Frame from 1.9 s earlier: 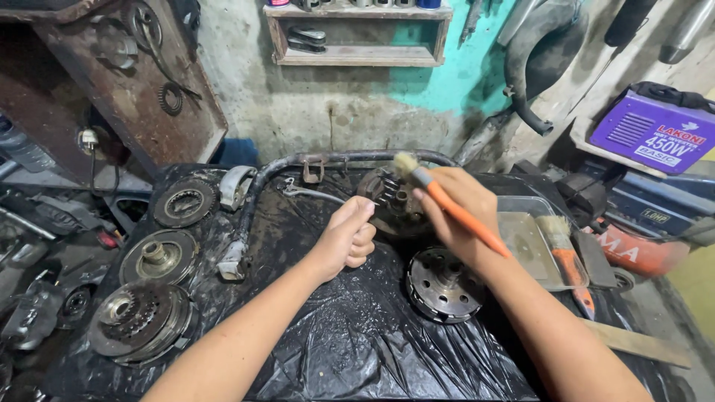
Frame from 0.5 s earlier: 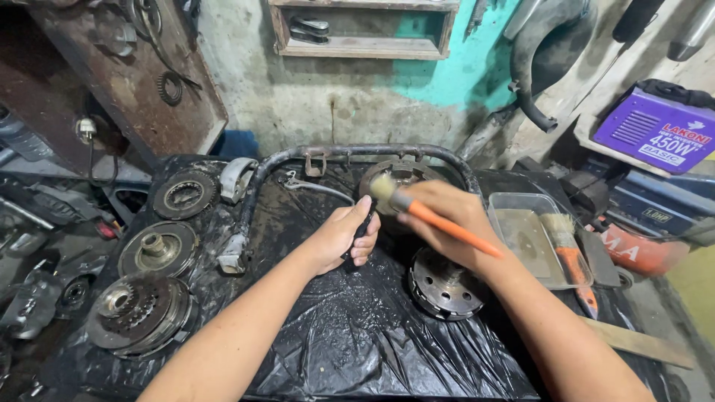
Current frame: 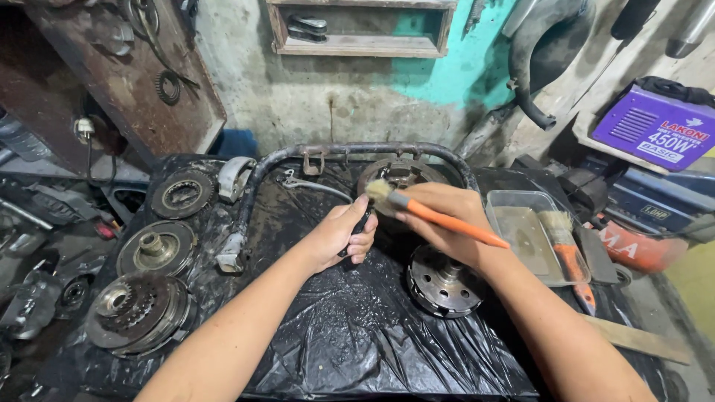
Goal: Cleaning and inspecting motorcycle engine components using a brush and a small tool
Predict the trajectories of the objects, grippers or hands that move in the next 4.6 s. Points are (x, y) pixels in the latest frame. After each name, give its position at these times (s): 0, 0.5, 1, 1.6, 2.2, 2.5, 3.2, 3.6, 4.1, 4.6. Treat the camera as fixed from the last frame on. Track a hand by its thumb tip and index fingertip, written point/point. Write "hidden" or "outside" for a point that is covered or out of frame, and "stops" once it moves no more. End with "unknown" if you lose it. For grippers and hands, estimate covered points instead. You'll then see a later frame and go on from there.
orange-handled round brush: (436, 218) (433, 212) (443, 202) (439, 213) (421, 225) (424, 222) (412, 235) (398, 256) (391, 268) (405, 273)
left hand: (366, 194)/(372, 230) (364, 192)/(372, 231) (363, 192)/(370, 231) (364, 193)/(374, 231) (364, 196)/(377, 213) (366, 197)/(383, 200) (322, 189)/(382, 207) (335, 186)/(373, 207) (365, 190)/(376, 211) (373, 199)/(375, 219)
right hand: (399, 214)/(395, 204) (399, 206)/(397, 197) (412, 196)/(409, 184) (402, 207)/(399, 198) (393, 221)/(384, 204) (394, 217)/(387, 198) (387, 227)/(381, 206) (377, 240)/(373, 222) (374, 260)/(369, 247) (379, 260)/(379, 244)

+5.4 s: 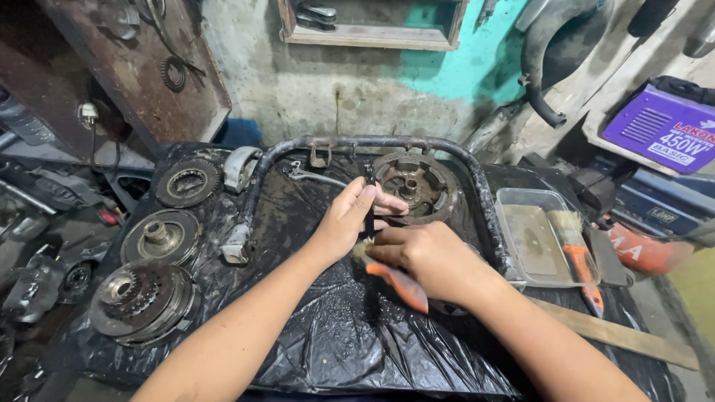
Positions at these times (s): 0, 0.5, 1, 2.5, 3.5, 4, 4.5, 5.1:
orange-handled round brush: (391, 277) (388, 267) (405, 252) (520, 183) (497, 189) (492, 187) (491, 187) (475, 199)
black motorcycle lever: (370, 217) (370, 217) (373, 201) (372, 251) stops
silver motorcycle lever: (321, 178) (321, 178) (321, 178) (321, 178) (313, 178) (302, 177) (280, 172) (371, 176)
left hand: (372, 186)/(382, 199) (374, 187)/(386, 201) (342, 185)/(384, 197) (399, 258)/(396, 245) (353, 195)/(337, 200) (324, 207)/(317, 183) (310, 202)/(304, 187) (353, 180)/(352, 165)
right hand: (375, 268)/(373, 254) (377, 262)/(373, 248) (389, 234)/(382, 217) (477, 164)/(488, 164) (460, 176)/(466, 173) (459, 177)/(466, 174) (458, 178)/(463, 176) (443, 185)/(442, 174)

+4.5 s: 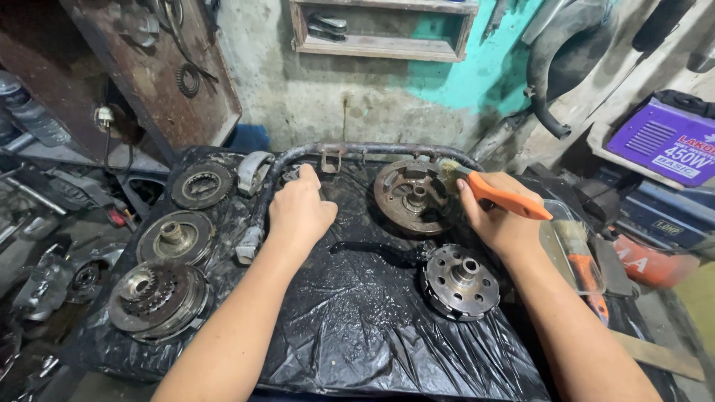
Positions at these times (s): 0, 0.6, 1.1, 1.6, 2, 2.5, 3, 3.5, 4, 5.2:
orange-handled round brush: (496, 194) (481, 206) (482, 212) (450, 231) (454, 227) (462, 218) (482, 220) (465, 235) (447, 240) (402, 283)
silver motorcycle lever: (293, 175) (381, 181) (393, 190) (394, 194) (382, 203) (387, 200) (380, 186) (390, 198) (393, 210) (372, 205)
left hand: (320, 205)/(314, 191) (362, 185)/(362, 171) (380, 190)/(373, 225) (378, 193)/(366, 232) (376, 191)/(362, 234) (379, 193)/(365, 238) (394, 207)/(403, 187) (379, 196)/(396, 205) (396, 211)/(398, 204) (371, 189)/(384, 185)
right hand: (464, 185)/(469, 183) (450, 191)/(449, 180) (451, 194)/(453, 172) (413, 223)/(407, 209) (425, 218)/(417, 194) (432, 199)/(437, 179) (449, 196)/(453, 178) (436, 207)/(436, 192) (422, 221)/(419, 204) (378, 257)/(376, 248)

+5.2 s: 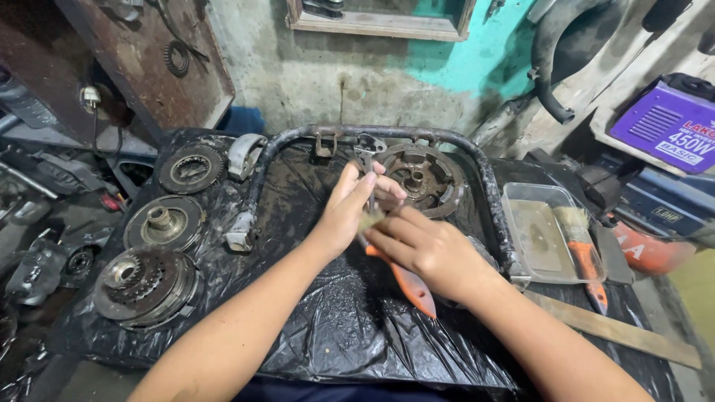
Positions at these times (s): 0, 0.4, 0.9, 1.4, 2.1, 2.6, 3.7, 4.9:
orange-handled round brush: (400, 271) (441, 238) (426, 245) (423, 249) (439, 235) (364, 206) (362, 221) (345, 238)
silver motorcycle lever: (369, 190) (387, 184) (380, 204) (361, 202) (337, 199) (330, 192) (330, 200) (321, 181)
left hand: (369, 174)/(382, 169) (404, 188)/(398, 184) (395, 207)/(408, 184) (390, 203)/(401, 188) (336, 186)/(353, 185) (325, 172)/(337, 176) (329, 176)/(346, 184) (312, 169)/(339, 159)
right hand: (375, 244)/(373, 235) (416, 219)/(422, 192) (404, 218)/(402, 201) (402, 224)/(396, 205) (407, 202)/(406, 181) (344, 186)/(345, 154) (350, 199)/(356, 174) (325, 215)/(343, 214)

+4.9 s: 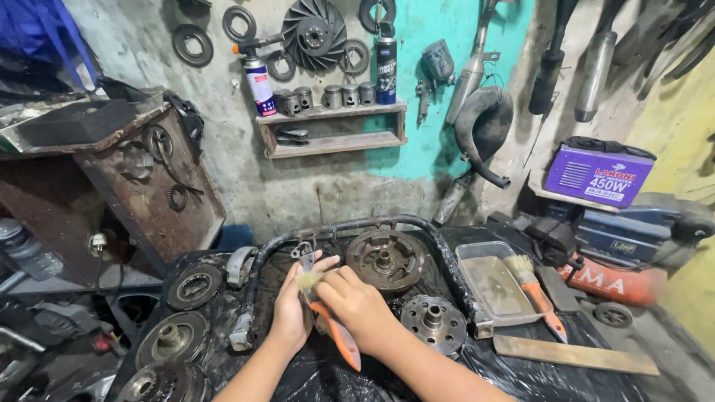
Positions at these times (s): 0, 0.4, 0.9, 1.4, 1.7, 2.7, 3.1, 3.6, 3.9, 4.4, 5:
orange-handled round brush: (330, 319) (304, 333) (321, 301) (338, 291) (330, 304) (318, 338) (338, 307) (337, 310) (331, 337) (336, 309) (345, 292)
silver motorcycle lever: (306, 277) (311, 285) (307, 272) (314, 303) (312, 306) (310, 294) (314, 302) (313, 307) (310, 296) (314, 299) (319, 291)
left hand: (297, 268)/(319, 255) (309, 267)/(319, 251) (296, 262)/(327, 261) (315, 272)/(325, 259) (292, 265)/(322, 249) (308, 268)/(319, 249) (288, 263)/(324, 247) (291, 265)/(326, 250) (290, 265)/(320, 248) (283, 262)/(323, 245) (310, 265)/(329, 252)
right hand: (310, 303)/(325, 299) (324, 347)/(323, 336) (317, 295)/(318, 274) (335, 291)/(333, 267) (322, 302)/(317, 278) (327, 355)/(330, 346) (316, 307)/(318, 279) (320, 299)/(322, 274) (327, 346)/(319, 335) (318, 316)/(317, 296) (326, 287)/(327, 265)

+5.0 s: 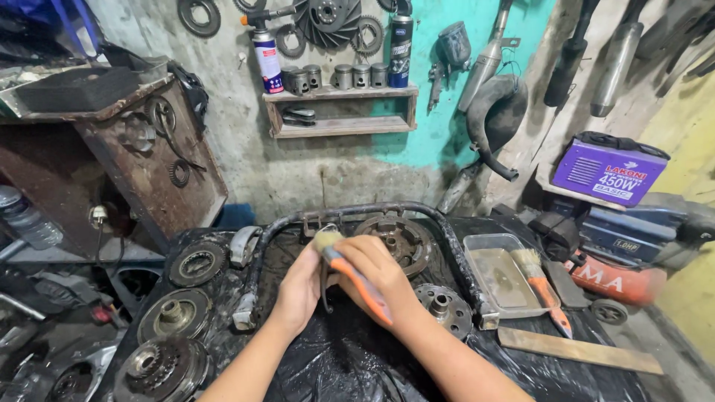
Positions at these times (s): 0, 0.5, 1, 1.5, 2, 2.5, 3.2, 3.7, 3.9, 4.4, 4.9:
orange-handled round brush: (353, 277) (335, 310) (358, 281) (348, 295) (347, 292) (338, 325) (342, 302) (343, 294) (342, 312) (318, 346) (342, 316)
silver motorcycle lever: (324, 275) (317, 270) (326, 284) (309, 298) (312, 299) (308, 292) (311, 295) (316, 300) (306, 300) (300, 290) (307, 295)
left hand: (316, 248)/(336, 237) (309, 248)/(325, 229) (319, 257)/(334, 252) (300, 245)/(314, 283) (284, 257)/(334, 277) (298, 245)/(341, 250) (280, 237)/(334, 231) (288, 242)/(327, 226) (287, 241)/(322, 226) (279, 237)/(315, 232) (296, 242)/(326, 239)
right hand: (334, 271)/(336, 249) (340, 320)/(319, 306) (341, 266)/(339, 246) (327, 281)/(322, 267) (329, 285)/(324, 266) (316, 319)/(307, 292) (321, 291)/(320, 268) (324, 286)/(326, 261) (330, 303)/(317, 286) (323, 356)/(317, 346) (316, 317)/(314, 291)

